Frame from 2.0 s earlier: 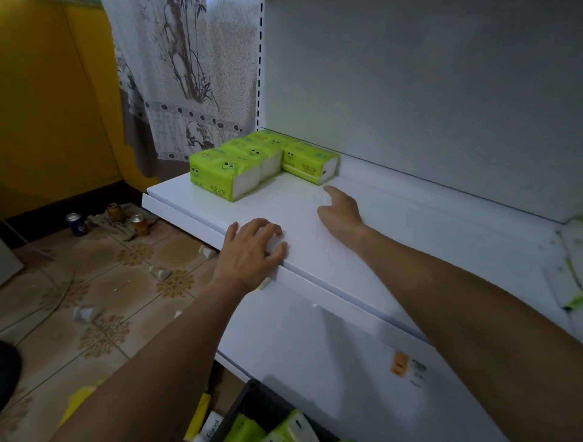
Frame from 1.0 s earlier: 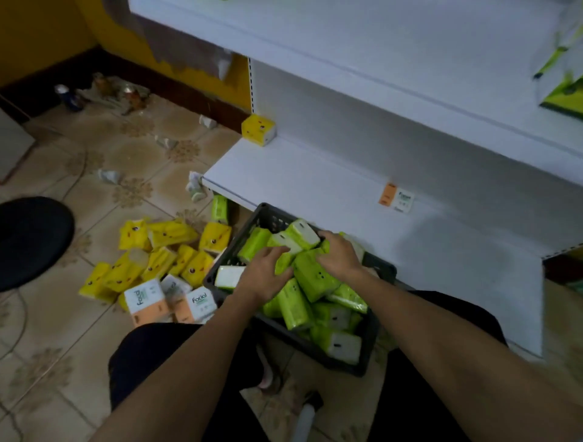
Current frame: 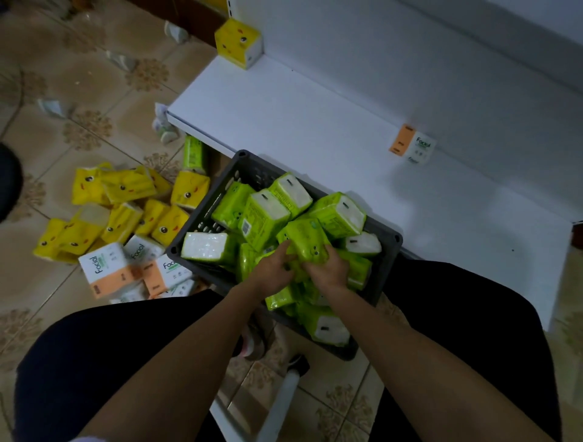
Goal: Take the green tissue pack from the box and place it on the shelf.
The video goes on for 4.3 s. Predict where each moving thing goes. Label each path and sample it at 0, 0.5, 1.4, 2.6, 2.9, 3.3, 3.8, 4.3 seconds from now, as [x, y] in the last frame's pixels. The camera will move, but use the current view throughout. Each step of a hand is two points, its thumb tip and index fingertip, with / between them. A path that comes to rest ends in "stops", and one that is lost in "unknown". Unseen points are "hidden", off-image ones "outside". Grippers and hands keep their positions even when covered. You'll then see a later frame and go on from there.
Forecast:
green tissue pack: [305, 240] [291, 170] outside outside stops
green tissue pack: [281, 295] [281, 295] [281, 295] [281, 295] [281, 295] [281, 295] [280, 277] [277, 275]
left hand: [292, 273]/[286, 237] [272, 193]/[262, 137] outside outside [185, 31]/outside [245, 233]/[248, 202] [276, 289]/[262, 264] [265, 284]/[263, 249]
right hand: [300, 258]/[320, 245] [295, 203]/[311, 159] outside outside outside [296, 182]/[305, 148] [309, 298]/[313, 283] [278, 303]/[289, 289]

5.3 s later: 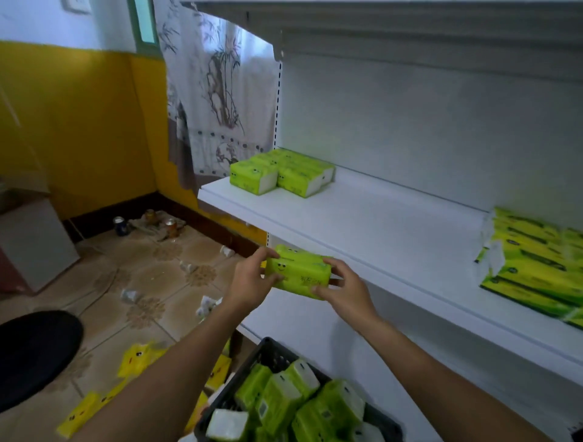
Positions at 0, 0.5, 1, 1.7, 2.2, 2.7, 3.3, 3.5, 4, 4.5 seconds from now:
green tissue pack: [299, 272] [293, 207] [282, 192] stops
green tissue pack: [278, 401] [278, 401] [278, 401] [278, 401] [280, 402] [281, 399] [287, 406] [285, 392] [267, 301] [306, 223]
left hand: [279, 275]/[277, 258] [277, 209]/[275, 195] [266, 214]/[267, 201] [270, 290]/[277, 277] [271, 394]/[276, 379] [278, 403]/[268, 392] [285, 392]/[274, 384] [281, 375]/[275, 377] [252, 315]/[241, 285] [289, 231]/[288, 204]
right hand: [310, 290]/[319, 261] [304, 218]/[310, 199] [288, 202]/[298, 188] [312, 291]/[316, 276] [298, 387]/[304, 370] [287, 394]/[300, 386] [295, 406]/[298, 397] [286, 370]/[292, 374] [285, 307]/[288, 296] [314, 244]/[328, 202]

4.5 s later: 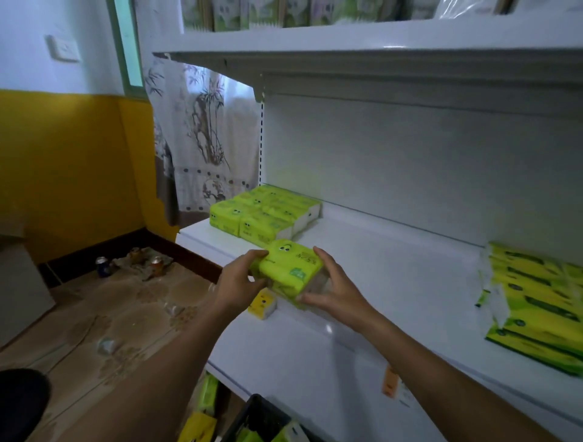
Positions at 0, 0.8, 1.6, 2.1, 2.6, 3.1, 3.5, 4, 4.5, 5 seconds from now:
green tissue pack: [290, 268] [333, 237] [331, 218] stops
green tissue pack: outside outside outside outside outside outside outside [294, 428] [276, 317] [330, 263]
left hand: [269, 282]/[267, 252] [286, 267]/[283, 265] [280, 266]/[280, 264] [284, 351]/[281, 335] outside outside outside outside/[278, 396] [255, 333]/[249, 305] [297, 264]/[292, 254]
right hand: [295, 299]/[311, 248] [339, 246]/[350, 231] [335, 240]/[337, 224] [324, 303]/[325, 277] outside/[324, 426] outside outside outside/[304, 424] [277, 354]/[299, 312] [338, 285]/[352, 256]

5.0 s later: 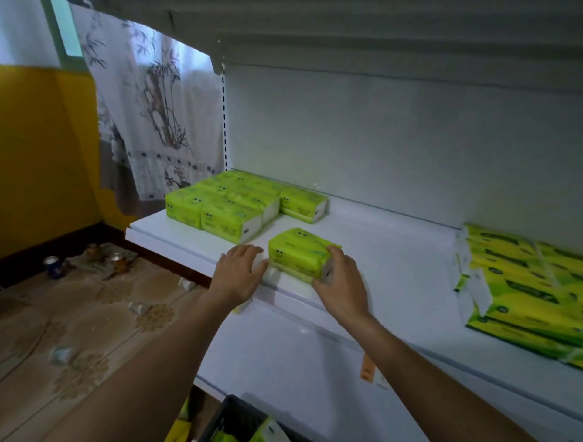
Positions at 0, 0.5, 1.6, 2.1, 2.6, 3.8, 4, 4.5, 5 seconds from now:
green tissue pack: [303, 254] [298, 222] [290, 217] stops
green tissue pack: outside outside outside outside outside outside outside [215, 394] [271, 312]
left hand: [266, 258]/[261, 246] [269, 282]/[261, 256] [263, 277]/[258, 259] [264, 280]/[260, 256] [218, 440]/[216, 411] outside outside/[186, 433] outside/[182, 387] [260, 373]/[226, 307]
right hand: [313, 279]/[327, 246] [307, 246]/[309, 219] [297, 249]/[306, 219] [292, 258]/[300, 229] [268, 415]/[264, 381] outside outside [241, 416]/[227, 370] [286, 320]/[304, 285]

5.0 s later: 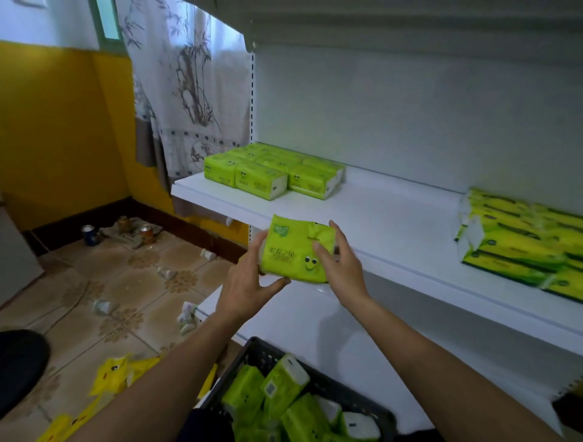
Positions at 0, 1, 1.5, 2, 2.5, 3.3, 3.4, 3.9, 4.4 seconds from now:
green tissue pack: [297, 249] [303, 198] [298, 192] stops
green tissue pack: [284, 382] [284, 382] [284, 382] [284, 382] [286, 382] [284, 375] [281, 363] [279, 325] [290, 229]
left hand: [294, 278]/[268, 228] [276, 242]/[277, 222] [278, 238]/[275, 222] [269, 336]/[269, 304] [287, 398]/[280, 376] [278, 360]/[272, 358] [274, 346]/[269, 340] [282, 332]/[247, 299] [291, 242]/[269, 210]
right hand: [314, 242]/[328, 219] [302, 206]/[325, 187] [306, 203]/[318, 203] [296, 292]/[292, 274] [309, 394]/[309, 391] [289, 352]/[288, 362] [290, 338]/[291, 349] [298, 315]/[295, 305] [294, 250]/[315, 201]

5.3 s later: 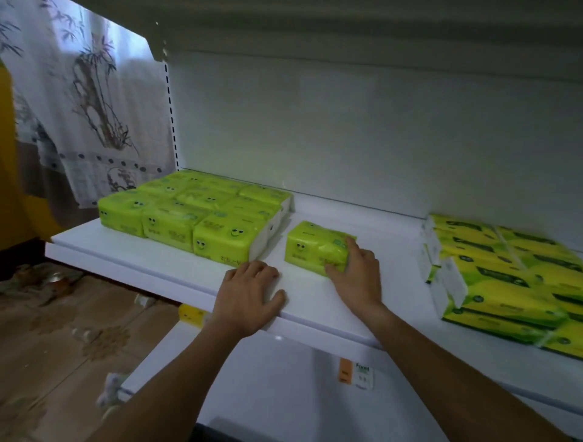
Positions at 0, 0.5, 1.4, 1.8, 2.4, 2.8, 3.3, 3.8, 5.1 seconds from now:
green tissue pack: [319, 248] [321, 225] [309, 213] [309, 212] [310, 217] stops
green tissue pack: outside outside outside outside outside outside outside outside [219, 330]
left hand: [282, 293]/[274, 283] [281, 292]/[277, 280] [276, 292]/[275, 281] [277, 292]/[276, 280] [269, 390]/[273, 338] outside outside outside [187, 374]/[185, 335]
right hand: [328, 263]/[347, 234] [327, 236]/[343, 219] [310, 235]/[311, 223] [309, 238]/[314, 216] [286, 354]/[291, 311] outside outside outside [229, 371]/[243, 310]

